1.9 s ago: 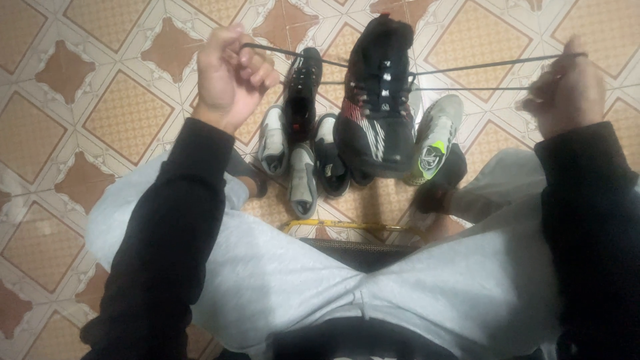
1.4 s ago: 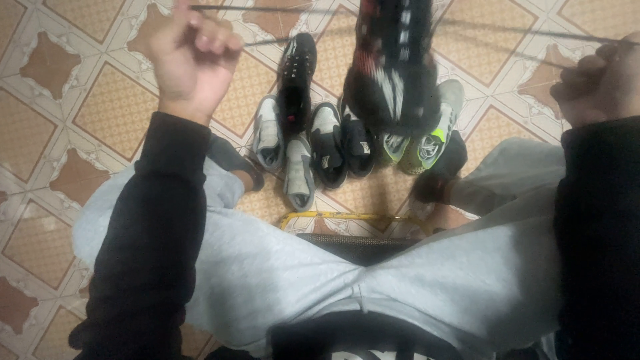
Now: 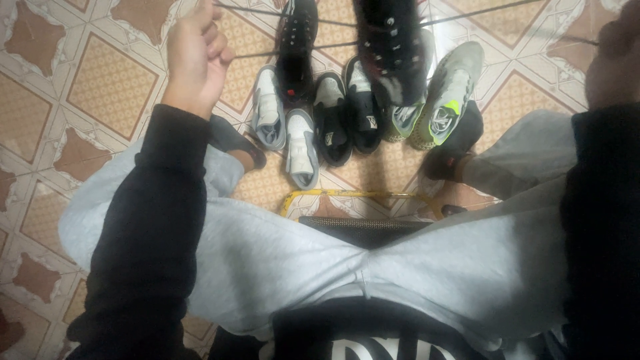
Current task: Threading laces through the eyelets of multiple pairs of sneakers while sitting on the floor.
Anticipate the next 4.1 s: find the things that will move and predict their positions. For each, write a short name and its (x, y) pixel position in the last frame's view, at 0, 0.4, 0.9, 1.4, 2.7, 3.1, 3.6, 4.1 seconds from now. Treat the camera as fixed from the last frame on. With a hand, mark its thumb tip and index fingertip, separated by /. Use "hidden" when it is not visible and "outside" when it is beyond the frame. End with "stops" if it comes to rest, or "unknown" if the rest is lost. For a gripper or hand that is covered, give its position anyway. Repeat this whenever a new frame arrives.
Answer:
black sneaker with red and white stripes: (388, 35) (360, 105) (362, 125) (363, 126) (362, 132) (361, 129) (361, 132) (367, 131)
black shoelace: (400, 28) (383, 87) (370, 129) (383, 129) (359, 130) (356, 132) (366, 130) (372, 133)
left hand: (210, 2)/(217, 16) (269, 52)/(264, 64) (300, 143)/(289, 148) (337, 129)/(329, 135) (346, 128)/(348, 133) (345, 128)/(347, 129) (349, 132)/(348, 130) (364, 142)/(361, 139)
right hand: (590, 20)/(613, 23) (472, 39)/(468, 65) (431, 145)/(442, 150) (399, 149)/(407, 147) (367, 139)/(364, 129) (361, 137)/(360, 134) (372, 138)/(374, 128) (384, 130)/(393, 123)

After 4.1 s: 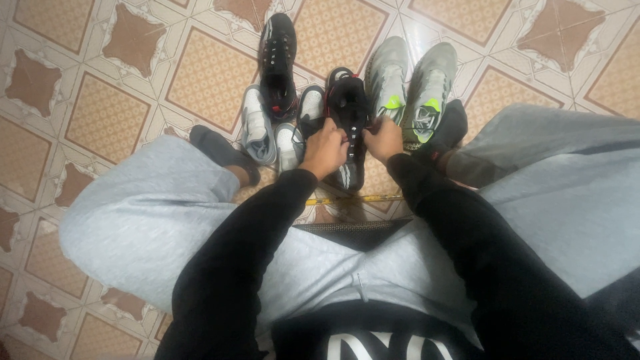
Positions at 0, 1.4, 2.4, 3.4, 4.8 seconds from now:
black sneaker with red and white stripes: (349, 133) (350, 131) (339, 133) stops
black shoelace: (354, 135) (352, 133) (344, 140) (337, 143) (345, 145)
left hand: (346, 143)/(344, 141) (294, 147)/(290, 139) (332, 145)/(333, 137) (331, 146)/(334, 136) (341, 148)/(339, 145)
right hand: (366, 131)/(374, 124) (373, 130)/(373, 131) (359, 142)/(354, 140) (348, 154)/(347, 141) (351, 148)/(355, 138)

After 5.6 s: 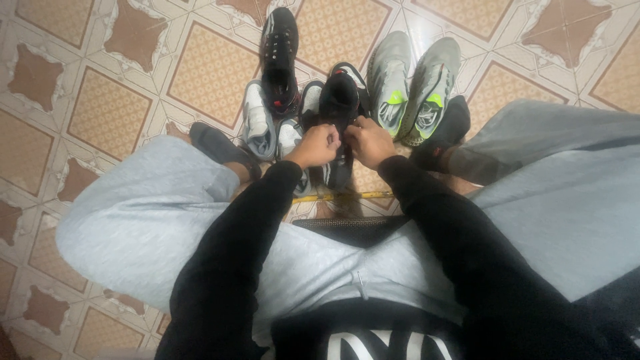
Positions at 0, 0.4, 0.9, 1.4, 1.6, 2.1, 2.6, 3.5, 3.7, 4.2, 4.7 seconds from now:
black sneaker with red and white stripes: (338, 128) (336, 121) (338, 122) (340, 128) (343, 129) (349, 124) (352, 125) (351, 129) stops
black shoelace: (342, 140) (337, 141) (332, 138) (346, 146) (360, 149) (360, 154) (358, 168) (460, 131) (468, 54) (410, 124) (410, 124)
left hand: (337, 145)/(335, 147) (335, 147)/(336, 139) (335, 145)/(337, 141) (343, 131)/(341, 141) (341, 130)/(340, 141) (353, 128)/(349, 139) (359, 112)/(360, 131) (345, 144)/(345, 136) (345, 146)/(342, 138) (353, 141)/(350, 120) (379, 141)/(374, 108)
right hand: (350, 142)/(350, 139) (342, 141)/(337, 136) (326, 141)/(335, 133) (358, 195)/(363, 164) (395, 184)/(403, 153) (352, 210)/(327, 177) (356, 192)/(331, 177) (563, 61)/(633, 32) (484, 69)/(551, 33) (361, 155)/(362, 133) (355, 150)/(351, 139)

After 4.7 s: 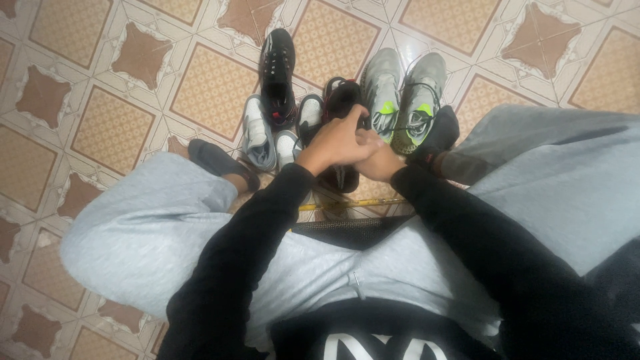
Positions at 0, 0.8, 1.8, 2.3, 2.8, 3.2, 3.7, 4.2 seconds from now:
black sneaker with red and white stripes: (342, 135) (358, 132) (352, 136) (355, 133) (359, 141) stops
black shoelace: (402, 115) (402, 115) (364, 143) (357, 141) (364, 147) (351, 139) (366, 150) (371, 146)
left hand: (372, 143)/(366, 114) (373, 136)/(374, 104) (353, 151)/(358, 146) (352, 142)/(359, 137) (364, 156)/(360, 135) (332, 130)/(335, 125) (350, 161)/(351, 158) (359, 161)/(359, 158)
right hand: (350, 156)/(346, 146) (371, 137)/(375, 146) (359, 192)/(367, 194) (350, 143)/(355, 152) (357, 101)/(358, 58) (340, 135)/(338, 100) (376, 159)/(380, 155) (375, 154)/(373, 149)

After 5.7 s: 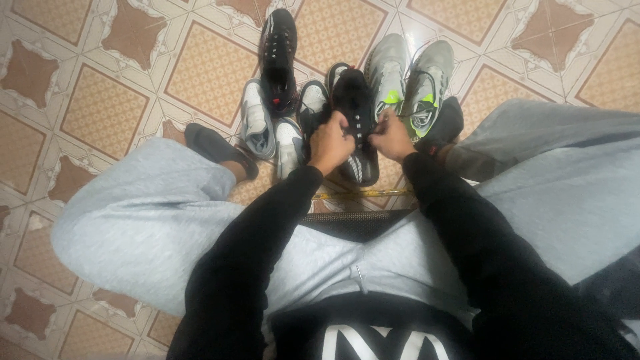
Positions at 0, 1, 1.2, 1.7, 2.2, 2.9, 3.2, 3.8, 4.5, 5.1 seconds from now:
black sneaker with red and white stripes: (354, 126) (331, 120) (325, 117) (341, 105) (335, 97) (333, 115) (338, 119) (342, 121) (349, 54) (340, 95)
black shoelace: (364, 133) (382, 113) (392, 101) (400, 86) (403, 59) (364, 95) (393, 101) hidden hidden hidden
left hand: (347, 136)/(345, 125) (260, 125)/(253, 121) (276, 136)/(256, 144) (277, 37)/(275, 67) outside (302, 114)/(304, 108) (331, 145)/(321, 127) (337, 143)/(334, 134) unknown
right hand: (374, 135)/(380, 122) (531, 7)/(539, 28) (519, 16)/(534, 32) (506, 20)/(532, 50) outside/(522, 7) (423, 61)/(427, 40) (420, 114)/(419, 103) (399, 123)/(398, 90) (346, 82)/(339, 60) (346, 119)/(339, 102)

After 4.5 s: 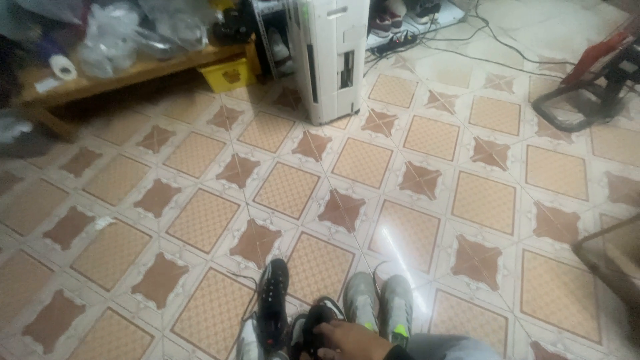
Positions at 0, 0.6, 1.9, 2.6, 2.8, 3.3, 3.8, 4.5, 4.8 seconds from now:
black sneaker with red and white stripes: (318, 334) (319, 343) (287, 358) (271, 352) (275, 343) (300, 340) (295, 355) (300, 348) (299, 351)
black shoelace: hidden hidden (298, 350) (329, 315) (331, 308) (331, 320) (307, 342) (316, 356) (309, 353)
right hand: (318, 354)/(314, 329) outside (296, 353)/(302, 359) (356, 282)/(360, 291) (377, 253)/(360, 283) (343, 296)/(361, 312) (307, 334)/(320, 341) outside outside

